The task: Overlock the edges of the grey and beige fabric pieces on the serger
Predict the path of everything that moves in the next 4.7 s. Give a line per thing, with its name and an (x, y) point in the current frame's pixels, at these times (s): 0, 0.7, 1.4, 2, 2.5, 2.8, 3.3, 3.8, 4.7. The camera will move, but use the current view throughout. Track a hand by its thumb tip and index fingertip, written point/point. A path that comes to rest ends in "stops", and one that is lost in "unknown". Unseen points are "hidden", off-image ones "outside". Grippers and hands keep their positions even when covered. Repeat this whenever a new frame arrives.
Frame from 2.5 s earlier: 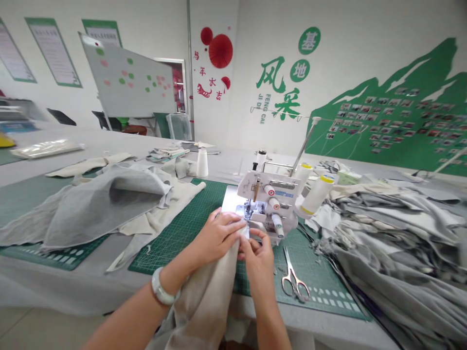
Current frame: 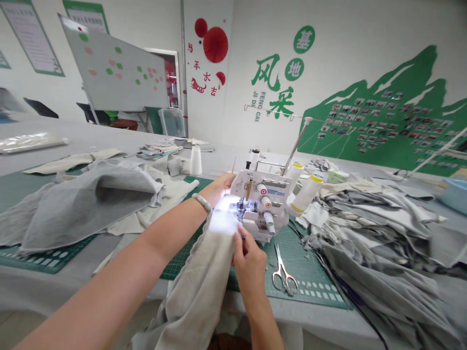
beige fabric piece: (204, 277) (202, 287) (203, 290) (203, 290) (202, 291) (205, 289) (206, 288) (207, 287) (212, 280)
right hand: (238, 234)/(236, 226) (236, 242)/(240, 227) (237, 245)/(241, 233) (235, 245)/(233, 244) (236, 245)/(232, 253) (238, 245)/(235, 254) (237, 240)/(236, 248) (239, 241)/(236, 251) (237, 242)/(235, 253)

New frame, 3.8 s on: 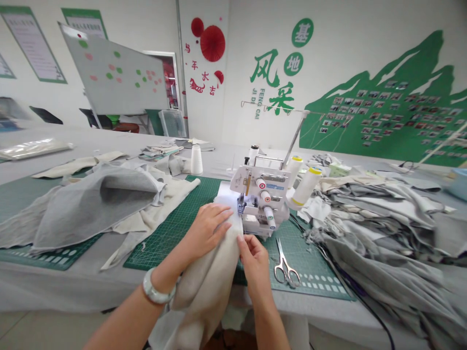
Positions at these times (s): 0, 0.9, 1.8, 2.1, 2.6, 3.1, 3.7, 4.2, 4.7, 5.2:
beige fabric piece: (209, 280) (213, 274) (217, 264) stops
left hand: (230, 225)/(236, 215) (227, 227)/(234, 218) (225, 225)/(234, 216) (225, 223)/(232, 214) (227, 231)/(232, 219) (221, 218)/(232, 211) (224, 228)/(231, 218) (224, 227)/(231, 217) (226, 224)/(233, 214) (223, 229)/(232, 219)
right hand: (239, 236)/(237, 245) (237, 237)/(236, 248) (237, 236)/(238, 254) (237, 237)/(238, 256) (236, 235)/(236, 253) (234, 235)/(236, 254) (234, 238)/(237, 253) (234, 240)/(238, 254) (233, 241)/(238, 257) (237, 239)/(239, 257)

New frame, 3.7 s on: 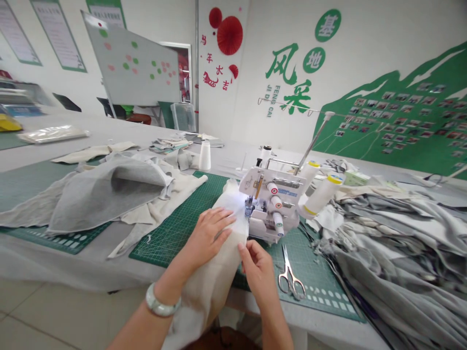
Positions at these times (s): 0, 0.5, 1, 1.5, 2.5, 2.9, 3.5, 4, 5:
beige fabric piece: (217, 266) (217, 265) (217, 264) (219, 265) (218, 258) (212, 253) (210, 257) (212, 256) (215, 260)
left hand: (229, 230)/(238, 221) (230, 230)/(238, 220) (232, 226)/(239, 217) (229, 232)/(239, 222) (205, 228)/(208, 212) (188, 210)/(188, 201) (237, 224)/(243, 213) (240, 221)/(243, 207) (241, 222)/(244, 213)
right hand: (240, 243)/(241, 258) (239, 245)/(242, 259) (238, 246)/(242, 262) (242, 244)/(243, 263) (244, 245)/(244, 262) (245, 245)/(245, 262) (239, 246)/(241, 264) (242, 247)/(243, 268) (242, 247)/(244, 267)

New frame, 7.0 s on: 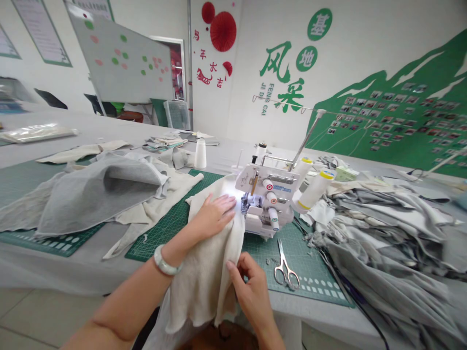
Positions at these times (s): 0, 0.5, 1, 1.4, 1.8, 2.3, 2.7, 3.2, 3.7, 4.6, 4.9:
beige fabric piece: (208, 251) (208, 251) (209, 243) (209, 246) (209, 242) (209, 244) (208, 241) (208, 237) (210, 234) (211, 231) (210, 229)
left hand: (234, 213)/(239, 203) (234, 221)/(239, 209) (228, 211)/(240, 204) (235, 223)/(240, 219) (234, 219)/(240, 213) (237, 229)/(243, 219) (235, 223)/(241, 216) (235, 218)/(240, 208) (222, 228)/(240, 213) (233, 216)/(242, 215) (231, 215)/(240, 211)
right hand: (229, 262)/(231, 274) (232, 261)/(235, 250) (237, 259)/(246, 235) (235, 261)/(229, 249) (234, 262)/(227, 254) (232, 264)/(225, 258) (233, 264)/(226, 255) (233, 262)/(227, 251) (232, 256)/(228, 241) (235, 244)/(233, 229) (235, 243)/(234, 229)

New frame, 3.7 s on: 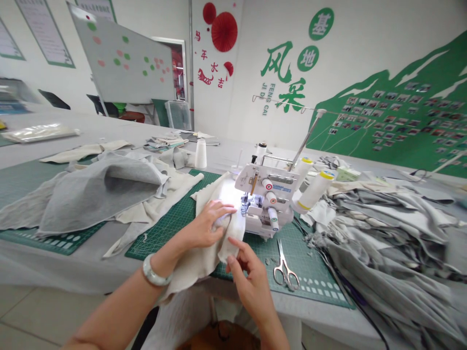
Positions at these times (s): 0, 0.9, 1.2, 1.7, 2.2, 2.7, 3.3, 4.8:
beige fabric piece: (209, 233) (210, 231) (209, 229) (209, 226) (209, 218) (209, 217) (206, 219) (211, 221)
left hand: (221, 228)/(239, 213) (233, 216)/(242, 215) (231, 214)/(240, 211) (231, 210)/(240, 206) (233, 218)/(239, 215) (228, 214)/(238, 211) (228, 211)/(237, 209) (224, 213)/(223, 215)
right hand: (231, 256)/(228, 240) (235, 244)/(232, 229) (234, 243)/(233, 229) (227, 241)/(232, 226) (229, 242)/(234, 224) (229, 244)/(236, 224) (229, 244)/(236, 222) (230, 240)/(238, 216)

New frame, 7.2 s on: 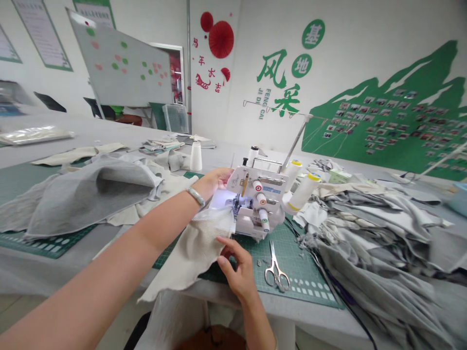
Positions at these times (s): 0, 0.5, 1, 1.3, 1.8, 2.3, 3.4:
beige fabric piece: (198, 243) (199, 244) (197, 244) (199, 242) (202, 241) (198, 244) (182, 232)
silver scissors: (275, 269) (275, 269) (275, 269) (275, 269) (274, 268) (280, 271) (266, 256)
right hand: (219, 257)/(216, 241) (214, 264)/(214, 245) (214, 263)/(212, 246) (210, 268)/(209, 253) (274, 274)/(275, 276) (285, 281)/(284, 287) (268, 262)/(266, 256)

